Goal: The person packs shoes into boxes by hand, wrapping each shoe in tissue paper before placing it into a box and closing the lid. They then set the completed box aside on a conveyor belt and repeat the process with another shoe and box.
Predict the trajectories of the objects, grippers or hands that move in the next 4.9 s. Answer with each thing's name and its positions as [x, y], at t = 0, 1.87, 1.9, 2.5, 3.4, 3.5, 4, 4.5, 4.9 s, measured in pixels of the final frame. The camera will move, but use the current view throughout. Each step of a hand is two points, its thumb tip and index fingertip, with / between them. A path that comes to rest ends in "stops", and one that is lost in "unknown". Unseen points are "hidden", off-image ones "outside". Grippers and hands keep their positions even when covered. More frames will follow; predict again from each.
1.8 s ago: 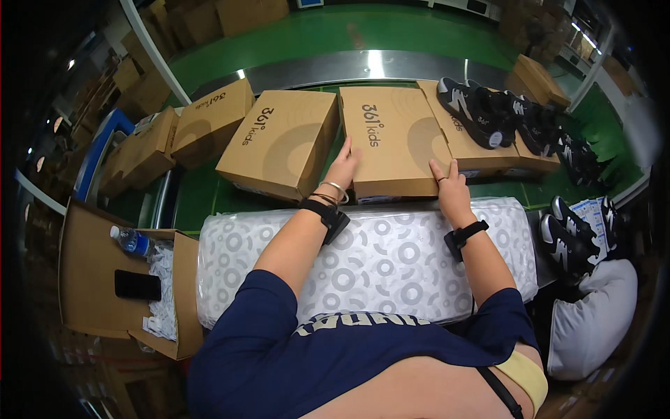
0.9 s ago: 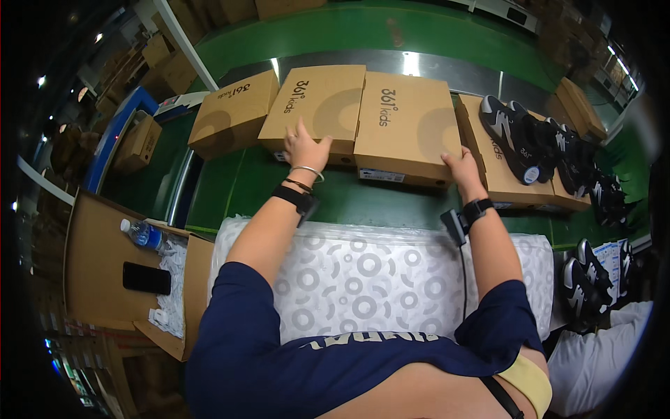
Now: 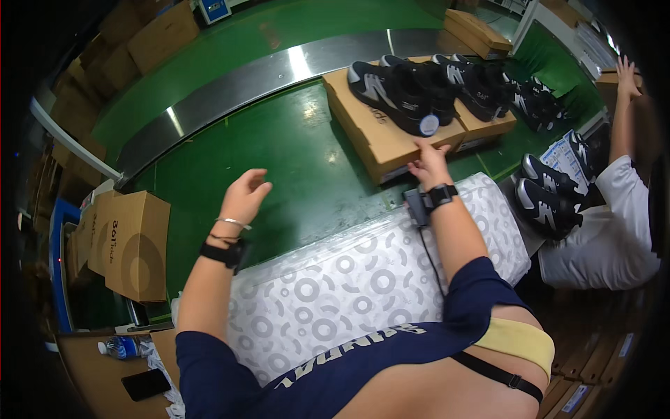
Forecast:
brown 361° kids shoe box: [389, 120] [247, 255] stops
black and white sneaker: [389, 98] [325, 287] [326, 287] hidden hidden hidden hidden hidden hidden
black and white sneaker: [424, 85] [424, 85] [424, 85] [424, 85] [424, 85] [424, 85] [424, 85] [383, 258] [400, 297]
patterned white tissue sheet: [356, 283] [304, 287] [305, 287] [343, 268] [343, 252] [359, 245] [366, 267] [358, 283] [366, 276]
patterned white tissue sheet: hidden hidden hidden hidden [226, 320] [232, 333] stops
left hand: [267, 184]/[264, 172] [235, 348]/[209, 349] [233, 348]/[209, 347] [345, 322]/[328, 303] [170, 340]/[161, 331] [154, 340]/[138, 329] [358, 314]/[353, 277] [348, 299]/[341, 264] [338, 301]/[340, 269]
right hand: [413, 140]/[445, 146] [321, 260]/[321, 246] [322, 262]/[322, 247] [355, 264]/[352, 224] [401, 229]/[394, 210] [420, 235]/[415, 220] [315, 178]/[316, 129] [403, 318]/[400, 315] [490, 247]/[490, 239]

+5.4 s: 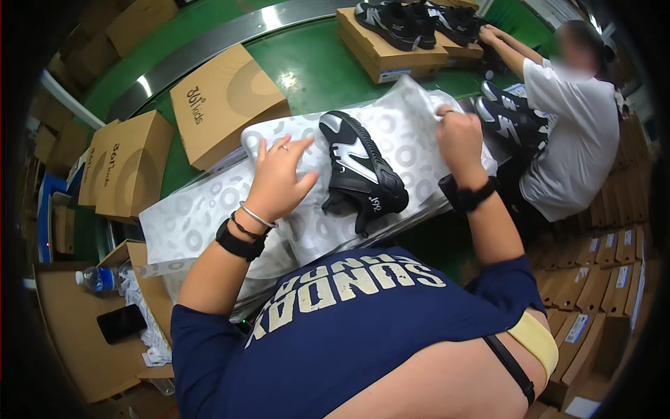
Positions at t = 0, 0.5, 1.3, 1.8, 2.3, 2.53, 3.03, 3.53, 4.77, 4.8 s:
brown 361° kids shoe box: [227, 104] [227, 104] [227, 104] [233, 85] [285, 58] [256, 76] [230, 108] stops
patterned white tissue sheet: [356, 178] [309, 171] [330, 149] [312, 169] [312, 169] [312, 160] [321, 173] [261, 157] [218, 102] [218, 102]
patterned white tissue sheet: [197, 222] [197, 222] [197, 222] [197, 222] [197, 222] [197, 222] [414, 142] [282, 194] [289, 207] [286, 207]
left hand: [313, 171]/[307, 139] [248, 158]/[259, 165] [241, 159]/[238, 175] [206, 109]/[209, 114] [247, 77]/[258, 74] [269, 112]/[253, 89] [265, 167]/[266, 134] [230, 203]/[199, 161] [120, 277]/[121, 282] [111, 270]/[111, 273]
right hand: [438, 131]/[436, 122] [340, 135]/[341, 115] [363, 102]/[352, 103] [370, 52]/[373, 18] [301, 82]/[297, 37] [344, 6]/[375, 2] [429, 122]/[428, 105] [322, 180]/[316, 129] [340, 164]/[329, 130] [339, 163]/[329, 130]

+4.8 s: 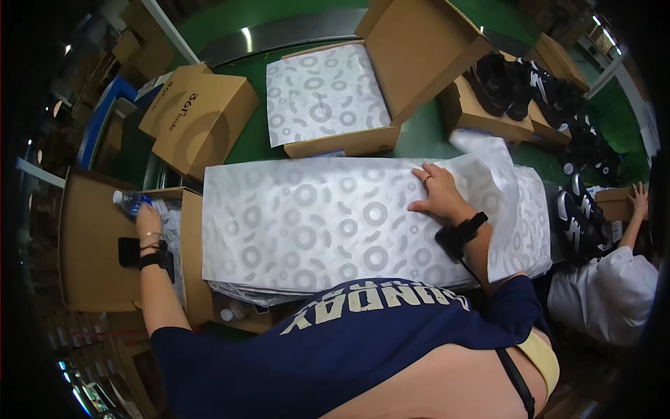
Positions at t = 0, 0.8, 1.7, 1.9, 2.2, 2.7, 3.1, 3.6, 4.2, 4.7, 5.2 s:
brown 361° kids shoe box: [335, 105] [352, 91] [312, 99] [312, 99] [312, 99] [312, 99] [312, 99] [312, 99] [312, 99] [289, 87] [259, 86]
brown 361° kids shoe box: [485, 111] [485, 111] [485, 111] [485, 111] [485, 111] [485, 111] [485, 111] [485, 111] [485, 111] [485, 111] [365, 75]
black and white sneaker: [490, 86] [490, 86] [371, 207] [373, 212] [371, 215] hidden hidden hidden hidden hidden hidden
black and white sneaker: [516, 89] [516, 89] [516, 89] [516, 89] [516, 89] [516, 89] [427, 63] [418, 219] [425, 238] hidden hidden
patterned white tissue sheet: [351, 222] [384, 214] [384, 214] [331, 222] [325, 223] [422, 209] [399, 213] [389, 218] [420, 213] [354, 200] [373, 195]
left hand: [155, 197]/[155, 199] [317, 139]/[301, 105] [303, 197]/[300, 191] [257, 241]/[230, 234] [243, 237]/[221, 223] [408, 239]/[421, 196] [368, 237]/[383, 197] [364, 207]/[375, 177] [378, 206]/[383, 158] [290, 130]/[280, 109] [297, 106]/[297, 90]
right hand: [415, 204]/[420, 169] [451, 102]/[464, 81] [383, 167]/[384, 145] [386, 177]/[385, 160] [388, 175]/[394, 151] [461, 189]/[466, 169] [432, 78]/[457, 57] [410, 264]/[408, 251] [497, 217]/[492, 211] [415, 116]/[427, 85] [433, 95]/[440, 82]

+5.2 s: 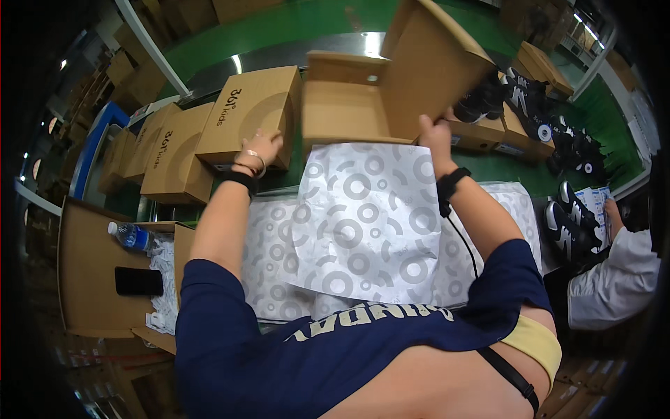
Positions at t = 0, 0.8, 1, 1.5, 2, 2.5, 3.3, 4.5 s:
brown 361° kids shoe box: [251, 116] [231, 123] stops
brown 361° kids shoe box: [354, 103] [340, 118] [340, 118] [340, 118] [342, 126] [331, 129] [333, 121] [310, 129]
black and white sneaker: [471, 103] [471, 103] [471, 103] [471, 103] [471, 103] [471, 103] [454, 83] [373, 246]
patterned white tissue sheet: [366, 222] [299, 231] [259, 169] [338, 120] [323, 120] [323, 120] hidden hidden
left hand: [289, 136]/[288, 119] [248, 238]/[243, 195] [213, 176]/[209, 140] [322, 119]/[303, 103] [204, 248]/[202, 247] [270, 128]/[258, 124] [425, 171]/[426, 125] [242, 259]/[229, 247]
right hand: [421, 119]/[428, 106] [331, 253]/[336, 203] [292, 170]/[302, 141] [385, 106]/[383, 92] [416, 127]/[450, 110] [389, 144]/[400, 121] [458, 81]/[459, 69] [394, 196]/[406, 169]

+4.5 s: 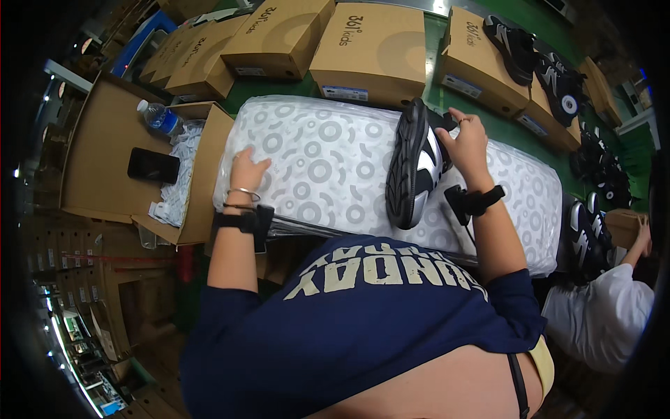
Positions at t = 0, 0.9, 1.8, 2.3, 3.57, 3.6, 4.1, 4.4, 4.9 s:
brown 361° kids shoe box: [371, 53] [371, 53] [371, 53] [340, 29] [177, 41] [177, 41] hidden hidden hidden
brown 361° kids shoe box: [483, 65] [483, 65] [483, 65] [483, 65] [478, 38] [478, 40] [454, 50] [499, 21] [499, 21]
black and white sneaker: [511, 49] [511, 49] [464, 191] [465, 201] hidden hidden hidden hidden hidden
patterned white tissue sheet: [366, 173] [454, 189] [434, 176] [421, 181] [460, 166] [460, 166] [460, 166] [437, 162] [468, 75]
left hand: [268, 162]/[255, 150] [448, 178]/[461, 152] [433, 165]/[459, 139] [364, 65]/[361, 52] [411, 32]/[398, 40] [417, 36]/[402, 44] [464, 103]/[433, 60] [382, 108]/[397, 67] [391, 80]/[389, 52]
right hand: [442, 129]/[458, 108] [521, 173]/[529, 165] [488, 226]/[500, 212] [533, 235]/[537, 233] [499, 91]/[519, 66] [483, 91]/[504, 58] [519, 82]/[526, 92] [482, 154]/[494, 142] [472, 110]/[468, 74]

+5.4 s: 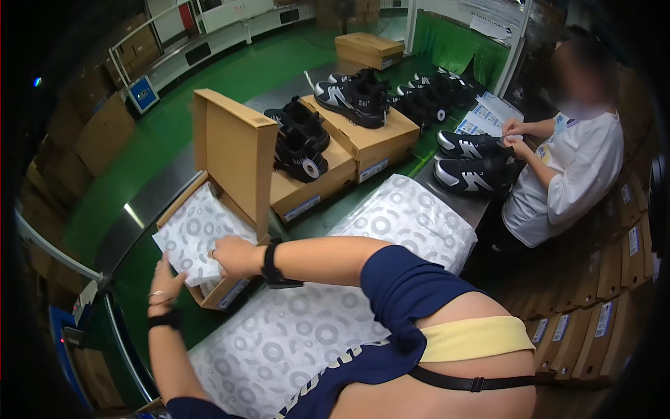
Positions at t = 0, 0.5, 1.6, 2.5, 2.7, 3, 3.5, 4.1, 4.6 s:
brown 361° kids shoe box: [211, 243] [211, 243] [206, 242] [119, 324] stops
black and white sneaker: [296, 155] [296, 155] [296, 155] [280, 244] [293, 301] [308, 308] hidden hidden hidden
black and white sneaker: [304, 125] [304, 125] [304, 125] [304, 125] [304, 125] [304, 125] [304, 125] [283, 141] [349, 301]
patterned white tissue sheet: [325, 288] [325, 288] [325, 288] [325, 288] [325, 288] [284, 346] [312, 281] [337, 298] [326, 311]
left hand: [184, 275]/[166, 248] outside [188, 276]/[179, 266] [283, 325]/[237, 284] [244, 348]/[241, 338] [240, 396]/[219, 404] [328, 344]/[306, 306] [327, 327]/[315, 298] [300, 321]/[292, 289]
right hand: [227, 270]/[216, 256] [315, 278]/[311, 269] [261, 257]/[235, 241] [246, 210]/[233, 187] [259, 269]/[257, 257] [279, 282]/[280, 270] [293, 251]/[274, 229] [282, 139]/[291, 127] [414, 259]/[414, 249]

